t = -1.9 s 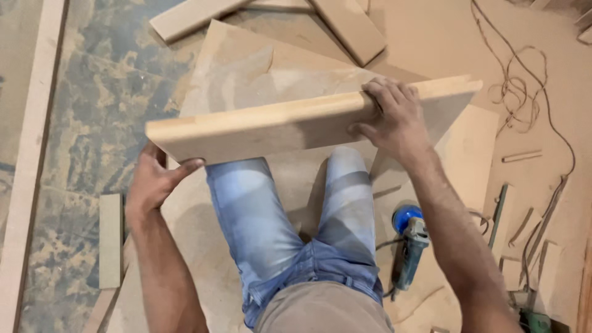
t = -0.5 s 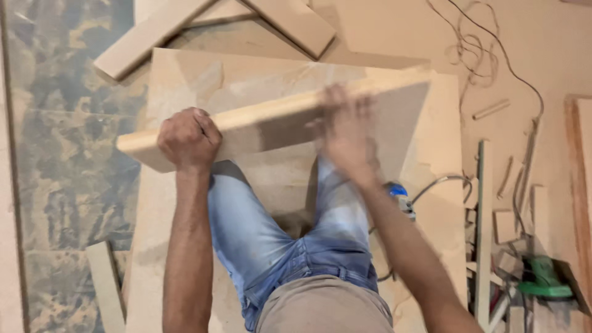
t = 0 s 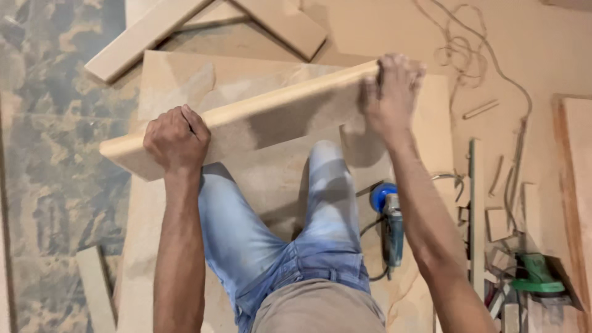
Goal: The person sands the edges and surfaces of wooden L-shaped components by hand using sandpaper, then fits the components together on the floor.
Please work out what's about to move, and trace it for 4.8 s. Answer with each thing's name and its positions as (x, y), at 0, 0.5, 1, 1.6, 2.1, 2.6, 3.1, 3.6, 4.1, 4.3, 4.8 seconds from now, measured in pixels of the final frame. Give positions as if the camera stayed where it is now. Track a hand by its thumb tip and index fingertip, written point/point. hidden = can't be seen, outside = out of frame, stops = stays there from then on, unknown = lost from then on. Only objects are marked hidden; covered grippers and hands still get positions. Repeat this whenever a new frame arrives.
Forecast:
L-shaped wooden component: (282, 111) (275, 127) (264, 130) (280, 123) (279, 128) (276, 123) (304, 114) (272, 122) (264, 125) (275, 129) (285, 125)
left hand: (184, 112)/(187, 124) (197, 114)/(197, 126) (191, 111)/(191, 126) (183, 120)/(185, 130) (182, 119)/(187, 129) (185, 124)/(184, 139) (188, 119)/(187, 136) (182, 124)/(179, 139) (187, 122)/(184, 133) (182, 125)/(180, 138) (182, 123)/(187, 133)
right hand: (343, 95)/(365, 70) (287, 118)/(290, 91) (268, 138)/(279, 103) (319, 104)/(336, 79) (304, 117)/(321, 89) (317, 103)/(339, 75) (265, 136)/(273, 102) (330, 108)/(341, 75) (283, 133)/(284, 98) (333, 108)/(355, 77) (299, 121)/(328, 88)

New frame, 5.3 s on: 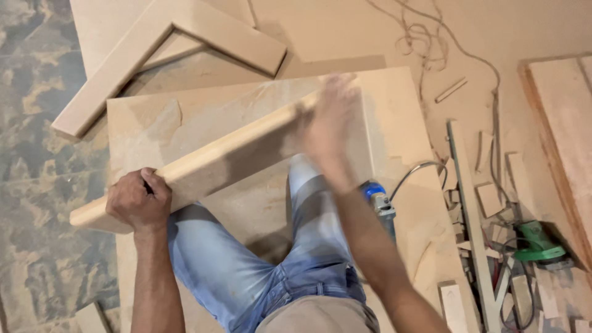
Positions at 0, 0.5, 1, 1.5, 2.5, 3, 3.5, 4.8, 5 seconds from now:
L-shaped wooden component: (254, 144) (261, 143) (258, 138) (257, 141) (256, 139) (258, 137) (260, 133) (264, 131) (260, 141)
left hand: (144, 170)/(152, 177) (147, 171)/(153, 177) (151, 159)/(157, 162) (152, 157)/(158, 163) (156, 157)/(156, 167) (159, 160)/(157, 171) stops
right hand: (297, 107)/(330, 77) (302, 97)/(340, 71) (305, 97)/(340, 72) (291, 101)/(331, 74) (281, 119)/(312, 85) (295, 115)/(318, 75) (316, 71)/(351, 52) (387, 82)/(377, 58) (317, 126)/(313, 91)

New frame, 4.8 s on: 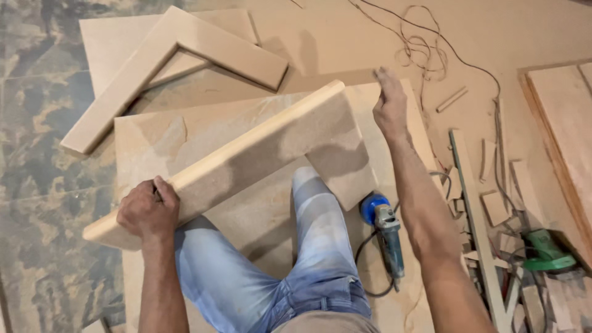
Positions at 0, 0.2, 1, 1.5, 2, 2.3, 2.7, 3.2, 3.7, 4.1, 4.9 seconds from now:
L-shaped wooden component: (264, 148) (260, 158) (263, 152) (266, 148) (262, 146) (263, 148) (258, 149) (253, 155) (259, 150) (259, 157) (291, 160)
dark red sandpaper piece: hidden hidden hidden hidden hidden hidden hidden (274, 118) (325, 91) (343, 102) (377, 124)
left hand: (158, 184)/(157, 196) (159, 182)/(160, 194) (156, 185)/(157, 193) (154, 182)/(157, 193) (153, 180)/(156, 186) (156, 176)/(158, 182) (160, 176)/(159, 187) (157, 178)/(157, 187) (153, 181)/(154, 192) (152, 183)/(154, 194) (177, 193)/(170, 191)
right hand: (380, 96)/(369, 73) (315, 141)/(309, 108) (375, 100)/(359, 83) (373, 97)/(367, 80) (386, 95)/(373, 76) (307, 138)/(297, 117) (344, 113)/(343, 85) (274, 140)/(288, 104) (303, 116)/(328, 85) (284, 135)/(310, 97) (391, 125)/(375, 117)

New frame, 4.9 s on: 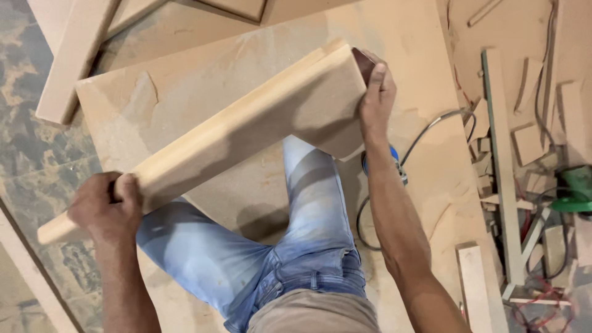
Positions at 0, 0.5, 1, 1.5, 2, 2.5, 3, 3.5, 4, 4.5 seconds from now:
L-shaped wooden component: (264, 120) (293, 98) (295, 93) (285, 95) (257, 68) (180, 142) (132, 211) (15, 259) (159, 214) (156, 198)
dark red sandpaper piece: (364, 63) (353, 26) (374, 53) (380, 94) (423, 16) hidden hidden hidden (31, 167) (60, 205)
left hand: (131, 177)/(122, 176) (277, 99)/(249, 92) (275, 103)/(248, 97) (266, 113)/(233, 111) (201, 110)/(160, 112) (142, 210)/(156, 191) outside/(44, 237) (29, 253)/(9, 263) (141, 221)/(140, 207) (87, 230)/(116, 200)
right hand: (381, 64)/(362, 54) (341, 73)/(358, 35) (343, 84)/(378, 53) (393, 97)/(382, 90) (462, 15)/(438, 31) outside (7, 137)/(29, 124) outside (40, 148)/(29, 149) (94, 209)/(54, 198)

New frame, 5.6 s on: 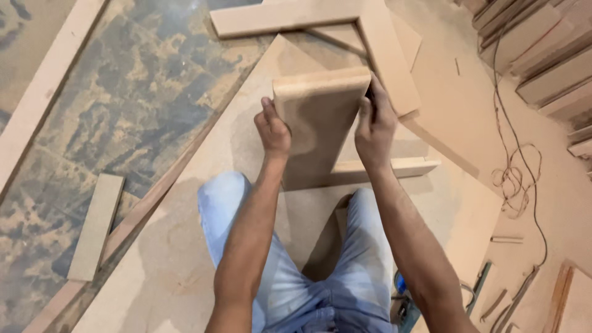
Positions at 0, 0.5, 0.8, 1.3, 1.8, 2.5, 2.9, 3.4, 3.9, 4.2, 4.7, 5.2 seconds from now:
L-shaped wooden component: (319, 134) (333, 144) (322, 140) (337, 140) (331, 147) (337, 148) (334, 149) (330, 157) (343, 141) (343, 142) (335, 162) (340, 150)
dark red sandpaper piece: (371, 90) (363, 91) (354, 104) (364, 98) hidden hidden hidden hidden (369, 107) (362, 105) (349, 102) (337, 100)
left hand: (263, 99)/(286, 111) (288, 100)/(302, 119) (280, 87)/(295, 104) (290, 87)/(311, 104) (292, 87)/(309, 98) (297, 88)/(310, 103) (293, 93)/(310, 105) (300, 90)/(312, 105) (304, 85)/(316, 96) (303, 86)/(321, 93) (308, 91)/(319, 93) (302, 91)/(324, 94)
right hand: (372, 94)/(382, 71) (368, 111)/(367, 89) (363, 109)/(359, 93) (380, 123)/(358, 103) (357, 118)/(330, 93) (373, 134)/(347, 107) (386, 132)/(358, 99) (366, 131)/(336, 98) (398, 133)/(357, 105) (389, 129)/(354, 102) (356, 129)/(326, 98) (367, 123)/(331, 92)

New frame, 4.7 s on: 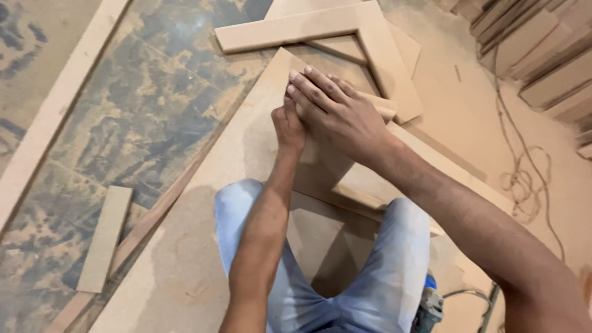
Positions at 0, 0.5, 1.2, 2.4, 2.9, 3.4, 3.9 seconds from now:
L-shaped wooden component: (319, 166) (323, 153) (321, 151) (324, 171) (318, 163) stops
dark red sandpaper piece: (327, 103) (315, 100) hidden hidden hidden hidden hidden
left hand: (288, 100)/(300, 102) (283, 98)/(304, 102) (281, 102)/(297, 115) (283, 102)/(299, 109) (283, 103)/(295, 101) (284, 105)/(298, 120) (284, 101)/(298, 115)
right hand: (336, 129)/(305, 99) (345, 122)/(310, 93) (348, 134)/(313, 100) (344, 132)/(310, 104) (331, 130)/(302, 99) (353, 132)/(314, 101) (330, 127)/(302, 95)

